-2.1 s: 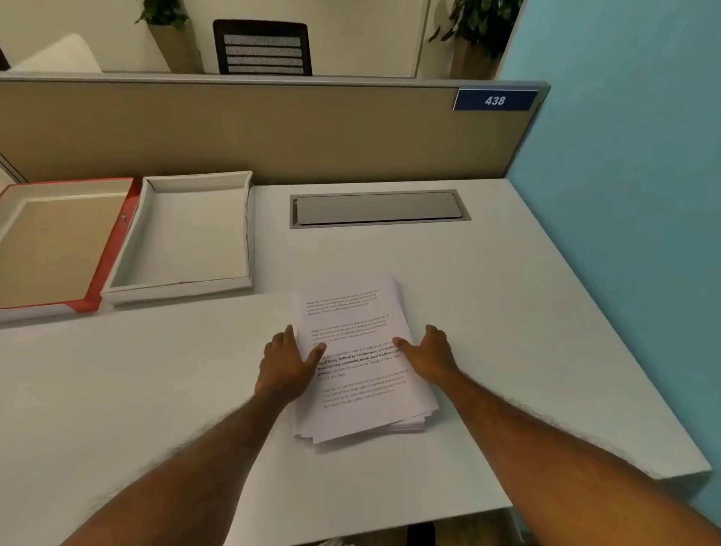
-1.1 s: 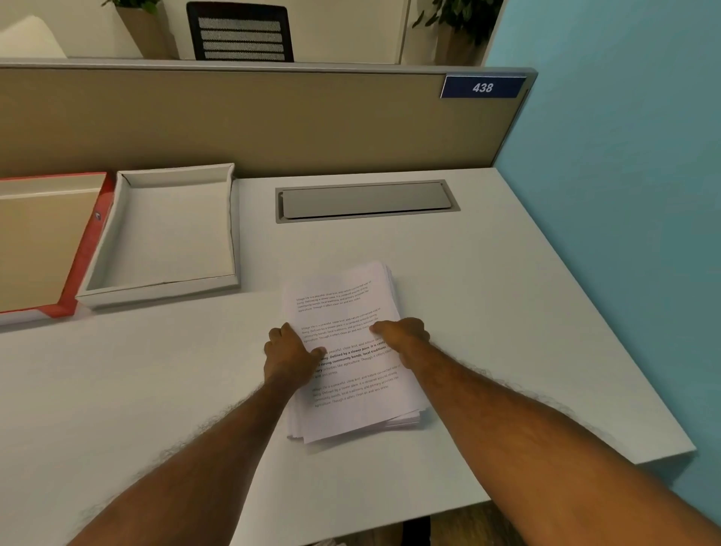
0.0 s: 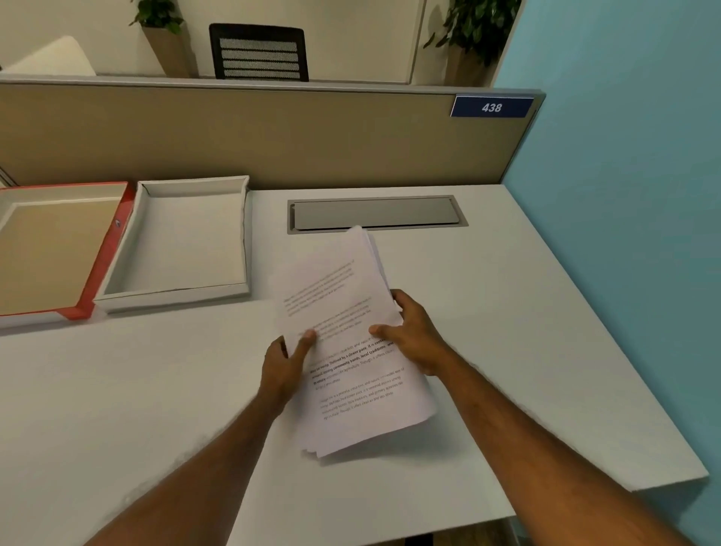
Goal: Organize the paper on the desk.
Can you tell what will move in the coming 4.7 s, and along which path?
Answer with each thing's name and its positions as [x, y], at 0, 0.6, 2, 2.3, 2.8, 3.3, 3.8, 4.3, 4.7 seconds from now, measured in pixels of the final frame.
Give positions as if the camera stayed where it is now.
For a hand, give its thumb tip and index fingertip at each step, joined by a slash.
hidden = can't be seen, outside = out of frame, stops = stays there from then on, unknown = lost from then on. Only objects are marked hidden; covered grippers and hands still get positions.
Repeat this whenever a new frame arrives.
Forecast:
stack of printed paper: [348, 342] [358, 306] [356, 318] [353, 307] [366, 338] stops
left hand: [308, 328]/[305, 331] [323, 292]/[309, 274] [325, 293]/[303, 267] [326, 288]/[307, 269] [324, 311]/[324, 312] [321, 317]/[321, 318] [325, 318]/[322, 315] [328, 316]/[316, 312] [324, 308]/[317, 311]
right hand: [368, 328]/[374, 299] [392, 311]/[406, 279] [388, 310]/[407, 289] [382, 301]/[401, 284] [386, 314]/[393, 309] [383, 319]/[393, 317] [382, 316]/[399, 310] [389, 316]/[413, 308] [396, 311]/[398, 313]

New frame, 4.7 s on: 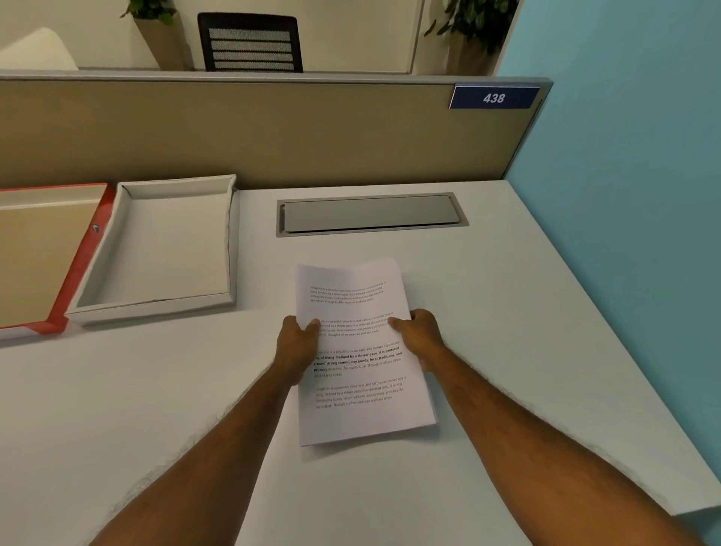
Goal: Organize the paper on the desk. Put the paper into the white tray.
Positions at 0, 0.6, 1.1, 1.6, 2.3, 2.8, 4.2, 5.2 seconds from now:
stack of printed paper: [359, 349] [336, 298] [340, 326] [340, 327] [343, 327] [343, 322] [269, 375] [158, 253]
left hand: [313, 320]/[306, 323] [283, 308]/[274, 291] [254, 281]/[273, 270] [260, 248]/[275, 268] [246, 254]/[280, 270] [308, 325]/[282, 299] [204, 338]/[217, 361] [78, 235]/[109, 243]
right hand: [391, 322]/[393, 324] [383, 296]/[394, 283] [416, 258]/[413, 255] [415, 229]/[415, 244] [447, 232]/[410, 249] [390, 314]/[406, 303] [310, 339]/[316, 345] [211, 221]/[204, 232]

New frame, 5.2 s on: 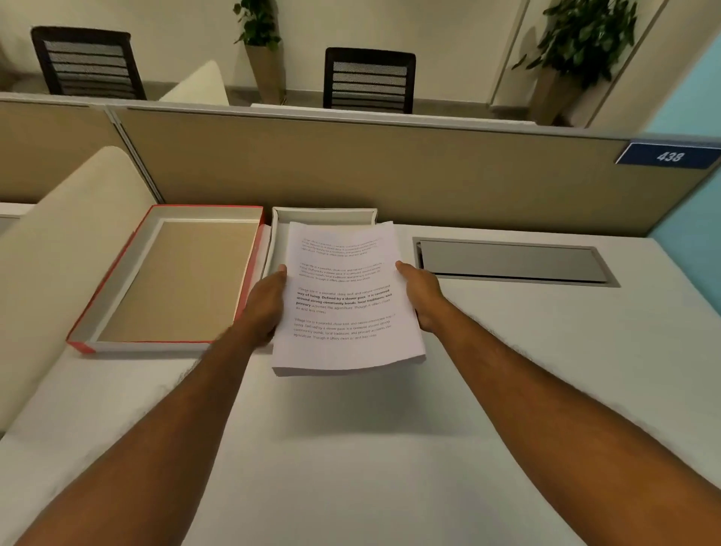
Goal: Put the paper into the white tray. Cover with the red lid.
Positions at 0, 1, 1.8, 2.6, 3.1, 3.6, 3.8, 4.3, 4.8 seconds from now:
stack of printed paper: [345, 293] [322, 270] [315, 277] stops
red box lid: [180, 277] [180, 277] [180, 277] [180, 277] [183, 275] [173, 273] [161, 260] [182, 231] [272, 226]
left hand: [283, 269]/[304, 278] [284, 257]/[283, 265] [309, 284]/[289, 256] [180, 339]/[137, 315] [154, 329]/[71, 345] [140, 318]/[77, 338] [158, 313]/[137, 316] [192, 305]/[143, 286] [250, 320]/[224, 284]
right hand: [396, 266]/[389, 276] [359, 253]/[358, 262] [326, 288]/[346, 256] [222, 347]/[238, 295] [213, 351]/[199, 333] [219, 338]/[197, 338] [207, 338]/[182, 326] [172, 188]/[196, 197] [259, 190]/[275, 182]

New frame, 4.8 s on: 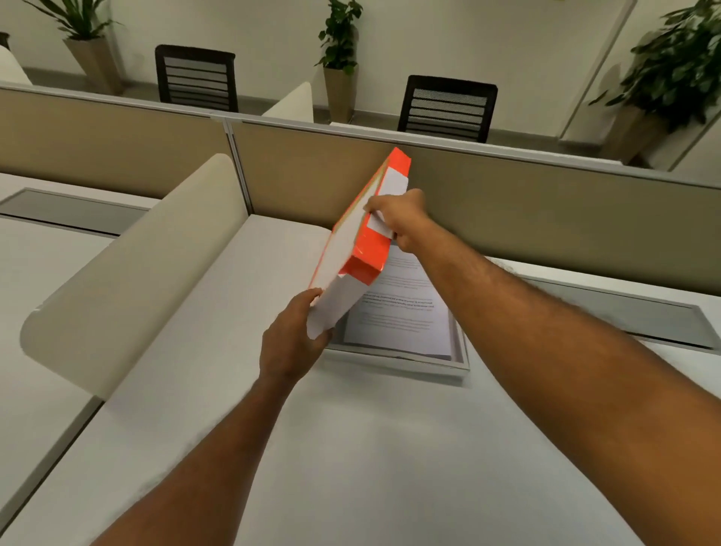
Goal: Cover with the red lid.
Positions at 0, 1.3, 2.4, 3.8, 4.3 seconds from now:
red box lid: [358, 242] [396, 286] [397, 283] [394, 296] [394, 297]
left hand: [335, 332]/[316, 294] [341, 331]/[328, 324] [339, 317]/[330, 312] [377, 292]/[357, 271] [374, 291]/[357, 269]
right hand: [365, 209]/[378, 202] [455, 300]/[455, 287] [461, 299]/[461, 285] [434, 270]/[447, 252] [430, 276]/[446, 257]

